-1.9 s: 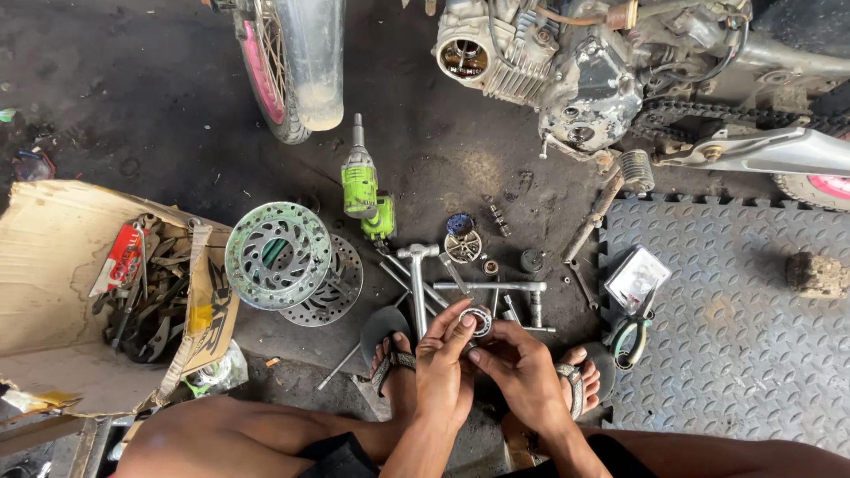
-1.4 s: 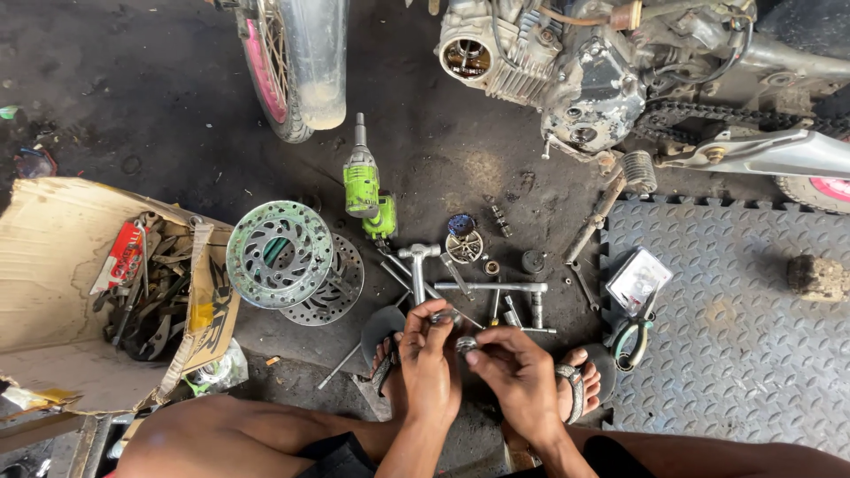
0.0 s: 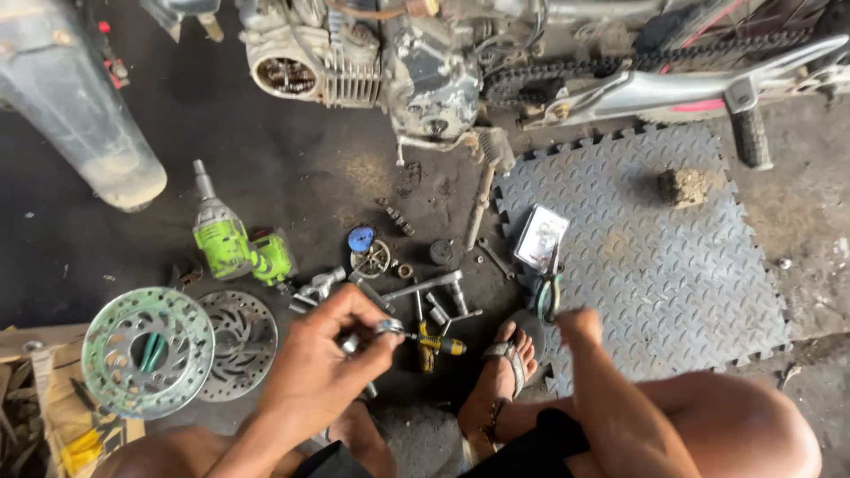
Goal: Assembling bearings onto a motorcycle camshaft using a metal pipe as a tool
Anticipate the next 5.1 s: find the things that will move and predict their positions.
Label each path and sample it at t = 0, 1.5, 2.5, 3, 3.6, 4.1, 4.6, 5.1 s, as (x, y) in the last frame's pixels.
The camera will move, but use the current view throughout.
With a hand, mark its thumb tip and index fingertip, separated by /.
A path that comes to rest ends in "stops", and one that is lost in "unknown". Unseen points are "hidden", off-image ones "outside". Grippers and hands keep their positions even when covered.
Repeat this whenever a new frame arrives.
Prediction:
medium shiny ball bearing: (351, 344) hidden (400, 334) (374, 325) (342, 315) hidden hidden hidden
small shiny ball bearing: (389, 327) (420, 239) (425, 277) (449, 297) (358, 252) (386, 265) (409, 269) (414, 288)
large worn ball bearing: hidden (462, 256) (454, 265) (484, 297) (590, 292) (571, 271) (563, 282) (549, 302)
small worn ball bearing: hidden hidden hidden hidden hidden hidden (584, 246) (443, 290)
left hand: (395, 343)/(383, 343) (404, 273)/(443, 200) (418, 284)/(430, 263) (444, 304)/(452, 293) (351, 253)/(360, 241) (386, 268)/(390, 255) (414, 281)/(415, 266) (415, 298)/(416, 278)
right hand: (559, 322)/(558, 329) (436, 262)/(449, 232) (436, 280)/(445, 247) (463, 310)/(485, 273) (579, 297)/(580, 288) (568, 276)/(569, 261) (580, 249)/(586, 235) (437, 302)/(445, 278)

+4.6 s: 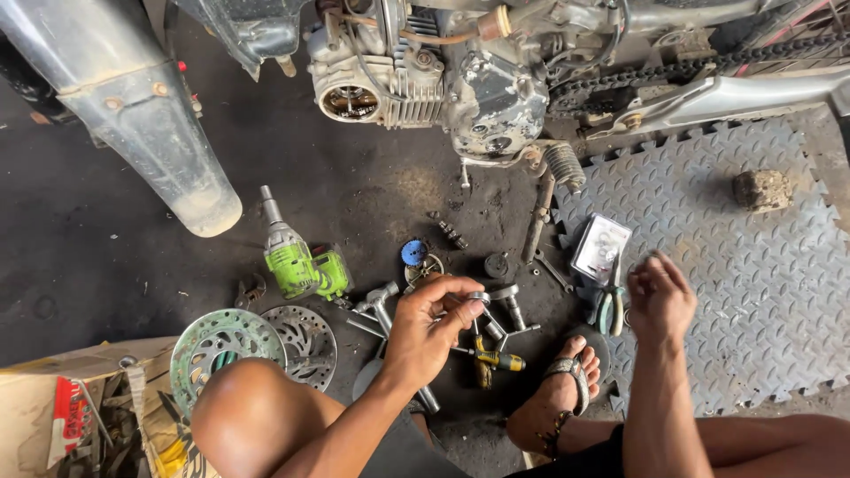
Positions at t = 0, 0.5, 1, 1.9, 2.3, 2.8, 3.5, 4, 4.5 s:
medium shiny ball bearing: hidden hidden hidden (444, 353) (444, 356) (441, 361) (426, 400) (423, 407) (428, 391)
small shiny ball bearing: (477, 296) (489, 320) (457, 298) (465, 326) hidden hidden hidden hidden hidden
large worn ball bearing: (628, 299) (627, 324) stops
small worn ball bearing: (651, 262) (516, 321) (537, 283) (475, 321) (476, 322) (484, 331) (493, 391) (480, 397) (487, 371)
left hand: (482, 308)/(483, 293) (490, 330)/(491, 311) (462, 305)/(465, 284) (469, 314)/(468, 272) (469, 319)/(467, 271) (472, 325)/(478, 280) (466, 387)/(511, 325) (458, 399)/(508, 328) (472, 374)/(503, 312)
right hand: (647, 265)/(652, 249) (510, 333)/(518, 308) (535, 299)/(545, 278) (473, 338)/(469, 305) (478, 337)/(472, 299) (480, 343)/(483, 305) (490, 410)/(531, 352) (477, 413)/(511, 371) (484, 385)/(513, 341)

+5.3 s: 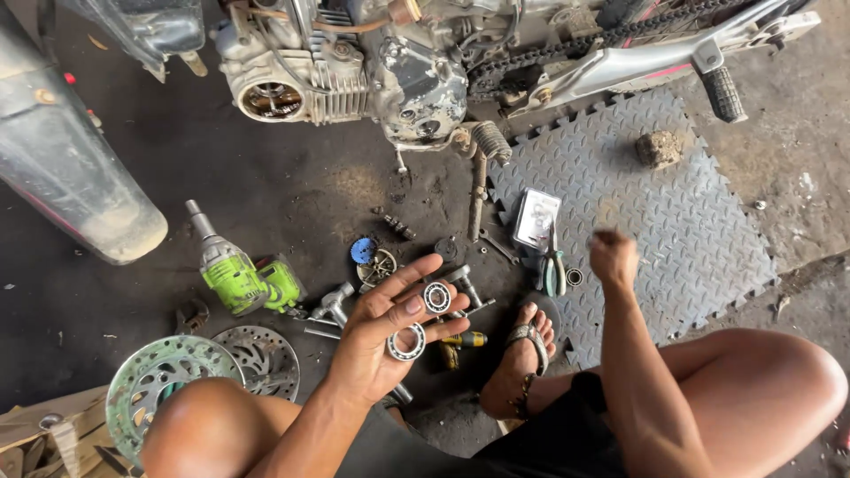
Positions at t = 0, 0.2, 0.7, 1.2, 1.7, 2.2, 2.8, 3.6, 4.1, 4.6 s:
medium shiny ball bearing: (405, 341) (412, 337) (405, 364) (396, 348) (360, 300) (351, 302) (346, 304) (339, 308) (343, 361) hidden
small shiny ball bearing: (437, 297) (442, 297) (446, 340) (431, 312) (364, 245) (348, 250) (353, 266) hidden hidden (378, 297)
large worn ball bearing: (574, 276) (577, 277) (572, 274) (577, 275) (512, 232) (367, 308) (319, 329) (327, 345) (356, 376) (329, 350)
left hand: (421, 305)/(437, 263) (424, 306)/(443, 253) (424, 350)/(443, 320) (417, 326)/(431, 290) (348, 260)/(356, 224) (331, 267)/(345, 223) (331, 283)/(351, 220) (313, 313)/(342, 220) (315, 365)/(344, 242) (347, 316)/(355, 218)
right hand: (594, 240)/(592, 230) (569, 288)/(576, 268) (567, 280)/(573, 266) (567, 280)/(587, 270) (532, 239)/(529, 213) (418, 318)/(412, 265) (387, 327)/(374, 286) (379, 341)/(372, 328) (372, 370)/(402, 365) (387, 340)/(366, 316)

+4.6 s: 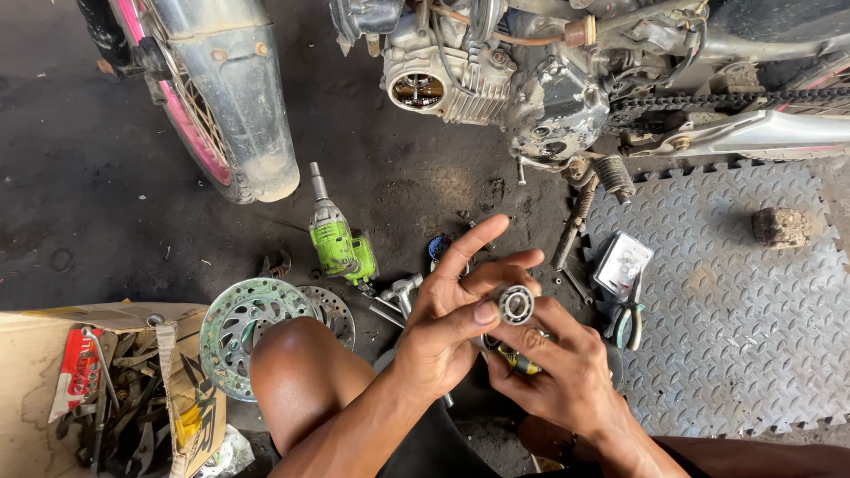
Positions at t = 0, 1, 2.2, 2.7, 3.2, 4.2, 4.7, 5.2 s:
medium shiny ball bearing: hidden hidden hidden hidden hidden (497, 267) (507, 275) (494, 292)
small shiny ball bearing: (515, 304) (497, 259) hidden hidden hidden hidden (478, 299) (462, 297)
large worn ball bearing: (489, 343) (580, 353) (623, 398) (601, 382) (579, 338) (619, 296) hidden hidden
left hand: (492, 314)/(502, 223) (488, 265)/(476, 215) (580, 477)/(619, 405) (581, 443)/(597, 389) (567, 374)/(573, 346) (491, 265)/(501, 272) (497, 266)/(508, 281) (501, 293)/(508, 272)
right hand: (489, 346)/(483, 317) (602, 378)/(577, 324) (642, 429)/(627, 376) (617, 413)/(602, 365) (575, 364)/(576, 315) (605, 300)/(622, 289) (603, 268)/(595, 283) (598, 274)/(582, 259)

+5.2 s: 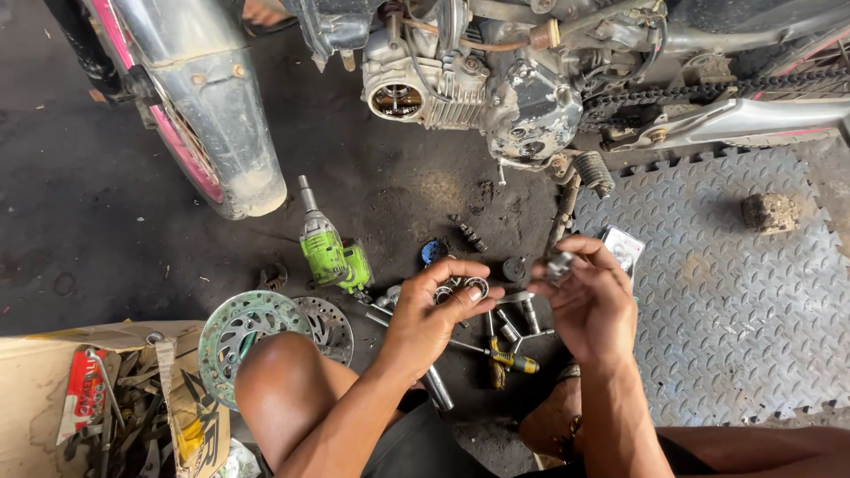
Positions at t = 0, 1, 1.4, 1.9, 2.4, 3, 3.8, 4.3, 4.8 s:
medium shiny ball bearing: (474, 288) (490, 290) (489, 289) (471, 270) (484, 273) (496, 289) (514, 313) (483, 286) (458, 256)
small shiny ball bearing: (444, 295) (454, 293) (453, 293) (481, 289) (495, 295) (502, 275) (519, 294) (529, 307) (623, 280)
small worn ball bearing: (559, 267) (545, 309) (542, 310) (513, 317) (523, 318) (539, 305) (553, 341) (567, 328) hidden
left hand: (481, 289)/(487, 269) (494, 293)/(489, 255) (493, 294)/(488, 254) (469, 276)/(484, 253) (481, 274)/(487, 251) (486, 283)/(491, 255) (516, 336)/(504, 280) (489, 315)/(490, 273) (469, 268)/(467, 241)
right hand: (574, 265)/(558, 252) (505, 296)/(507, 298) (504, 298)/(507, 299) (473, 308)/(488, 293) (486, 312)/(496, 282) (494, 290)/(508, 261) (516, 324)/(519, 296) (522, 322)/(531, 299) (613, 289)/(619, 275)

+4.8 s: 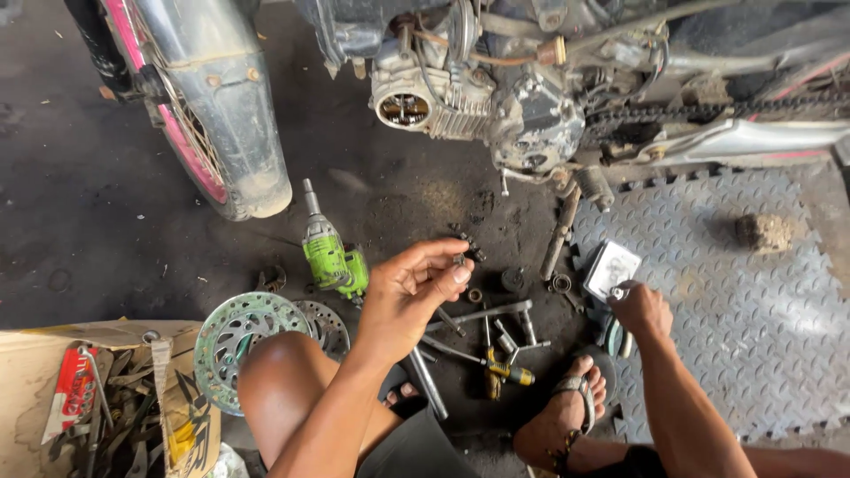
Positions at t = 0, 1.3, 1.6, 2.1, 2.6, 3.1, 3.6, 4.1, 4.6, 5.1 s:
medium shiny ball bearing: (458, 262) (482, 261) (475, 255) (417, 220) (408, 220) (428, 222) hidden hidden hidden hidden
small shiny ball bearing: (618, 293) (581, 271) (600, 244) (588, 239) (588, 239) (588, 239) (588, 239) (588, 239) hidden hidden
steel camshaft: (467, 243) (467, 243) (467, 243) (467, 243) (472, 246) (476, 245) (483, 245) (468, 266) (387, 273) (470, 267)
left hand: (468, 274)/(467, 246) (490, 276)/(492, 253) (483, 265)/(484, 245) (425, 222)/(417, 208) (410, 219)/(415, 199) (434, 221)/(439, 208) (428, 226)/(440, 215) (469, 272)/(465, 250) (394, 283)/(411, 244) (481, 288)/(481, 238)
right hand: (607, 302)/(614, 289) (566, 276)/(580, 266) (590, 251)/(601, 242) (619, 246)/(612, 255) (468, 251)/(481, 245) (482, 244)/(489, 244) (481, 252)/(483, 260) (455, 280)/(460, 279) (528, 314)/(514, 300) (552, 266)/(548, 234)

